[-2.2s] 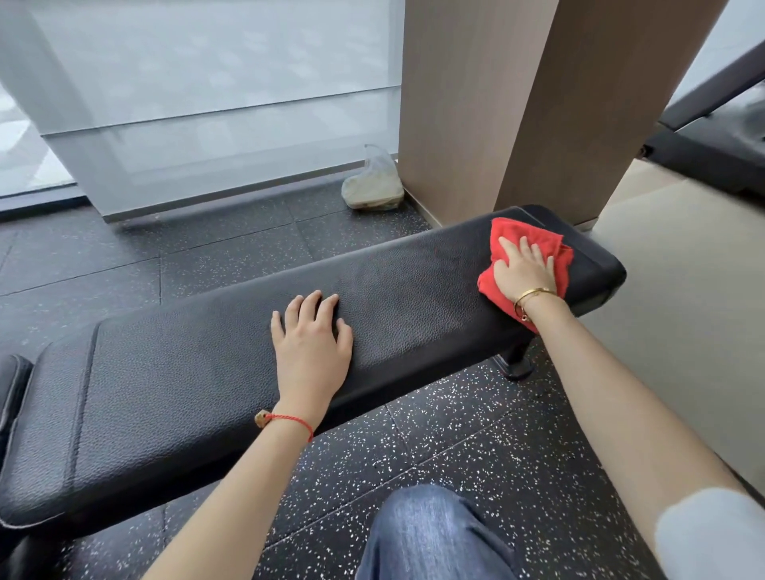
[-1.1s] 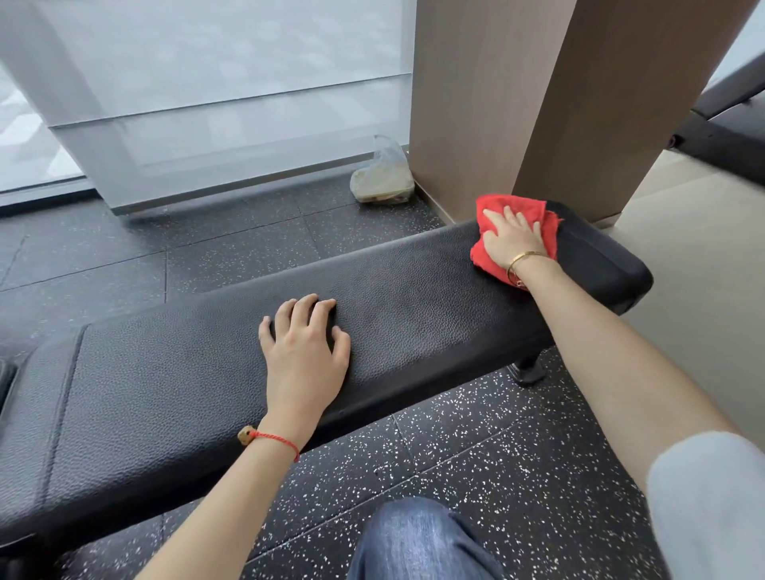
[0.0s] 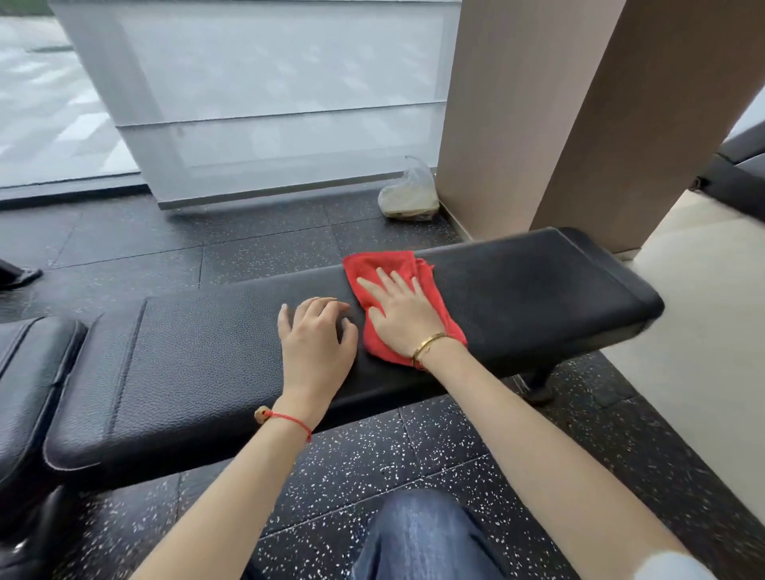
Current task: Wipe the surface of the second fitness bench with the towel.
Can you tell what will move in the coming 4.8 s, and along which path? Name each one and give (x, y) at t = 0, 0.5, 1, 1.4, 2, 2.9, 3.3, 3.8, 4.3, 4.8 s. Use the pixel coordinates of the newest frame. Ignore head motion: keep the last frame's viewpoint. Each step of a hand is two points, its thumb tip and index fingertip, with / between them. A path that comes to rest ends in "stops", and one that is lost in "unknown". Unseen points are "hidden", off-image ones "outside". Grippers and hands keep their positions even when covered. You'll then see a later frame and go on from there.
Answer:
red towel: (400, 305) (301, 311) (306, 312) (258, 351) (296, 357) (257, 347) (117, 358) (116, 346) (80, 343) (94, 351)
left hand: (343, 324)/(346, 313) (150, 363)/(149, 343) (150, 368)/(150, 347) (150, 368)/(149, 343) (150, 367)/(149, 345) (114, 371)/(113, 343) outside outside stops
right hand: (372, 304)/(362, 274) (267, 315)/(255, 285) (276, 314)/(265, 284) (230, 362)/(206, 329) (268, 364)/(245, 329) (221, 356)/(200, 323) (67, 377)/(44, 352) (68, 358)/(49, 338) (30, 361)/(0, 332) (53, 371)/(19, 339)

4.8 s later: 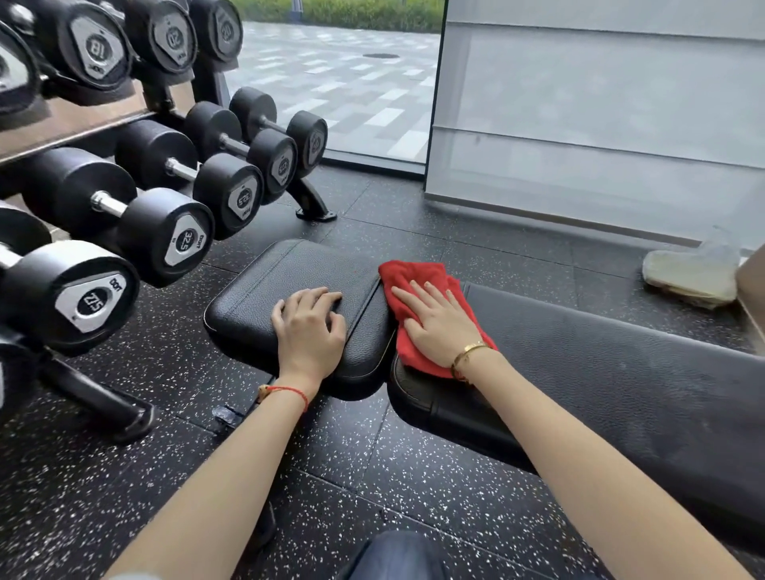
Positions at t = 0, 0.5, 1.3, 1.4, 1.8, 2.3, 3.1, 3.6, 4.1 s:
red towel: (434, 317) (481, 345) (550, 358) (559, 379) (618, 363) (699, 395) outside outside (724, 422)
left hand: (334, 314)/(339, 299) (334, 316)/(338, 299) (481, 350)/(482, 326) (492, 351)/(493, 327) (507, 360)/(506, 341) (506, 363)/(504, 341) (632, 395)/(630, 371) (644, 405)/(640, 377) (642, 405)/(639, 376)
right hand: (407, 318)/(394, 284) (456, 340)/(445, 305) (522, 348)/(516, 311) (531, 371)/(522, 330) (585, 349)/(584, 313) (665, 377)/(666, 340) (739, 409)/(732, 369) outside (691, 407)/(678, 362)

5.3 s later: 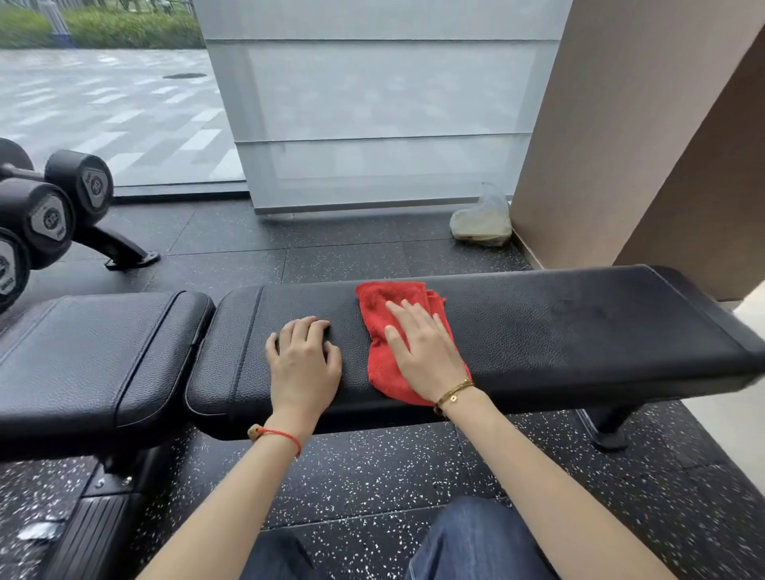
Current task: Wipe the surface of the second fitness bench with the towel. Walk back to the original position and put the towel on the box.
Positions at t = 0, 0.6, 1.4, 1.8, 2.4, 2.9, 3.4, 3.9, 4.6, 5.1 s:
red towel: (404, 340) (400, 341) (405, 337) (459, 278) hidden hidden hidden hidden hidden hidden
left hand: (327, 347)/(325, 328) (326, 350)/(323, 328) (327, 349)/(330, 333) (300, 294)/(310, 280) unknown
right hand: (388, 328)/(391, 299) (398, 341)/(426, 320) (403, 330)/(423, 316) (446, 269)/(480, 244) unknown

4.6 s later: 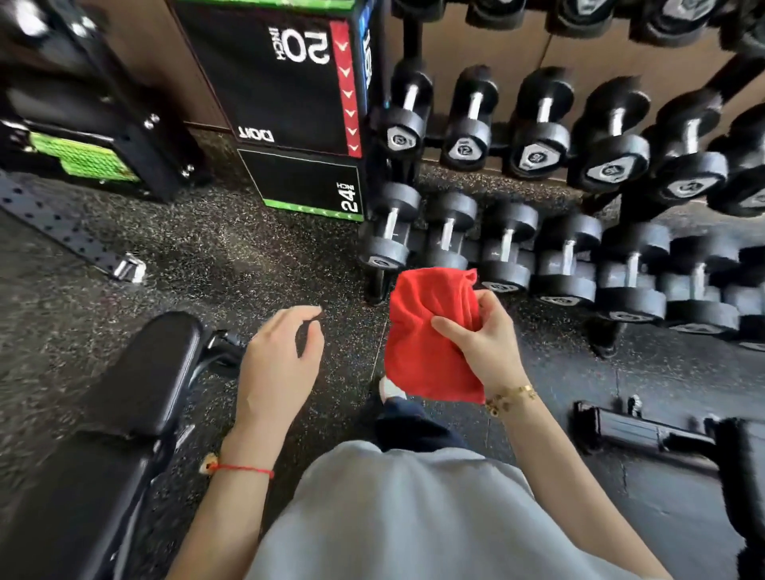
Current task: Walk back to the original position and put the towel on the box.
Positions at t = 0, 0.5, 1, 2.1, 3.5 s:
red towel: (434, 334) (347, 172) (250, 102) outside outside
left hand: (311, 326)/(318, 311) (246, 191)/(248, 182) (152, 100)/(158, 95) outside outside
right hand: (432, 322)/(452, 308) (342, 156)/(357, 145) (243, 89)/(257, 80) outside outside

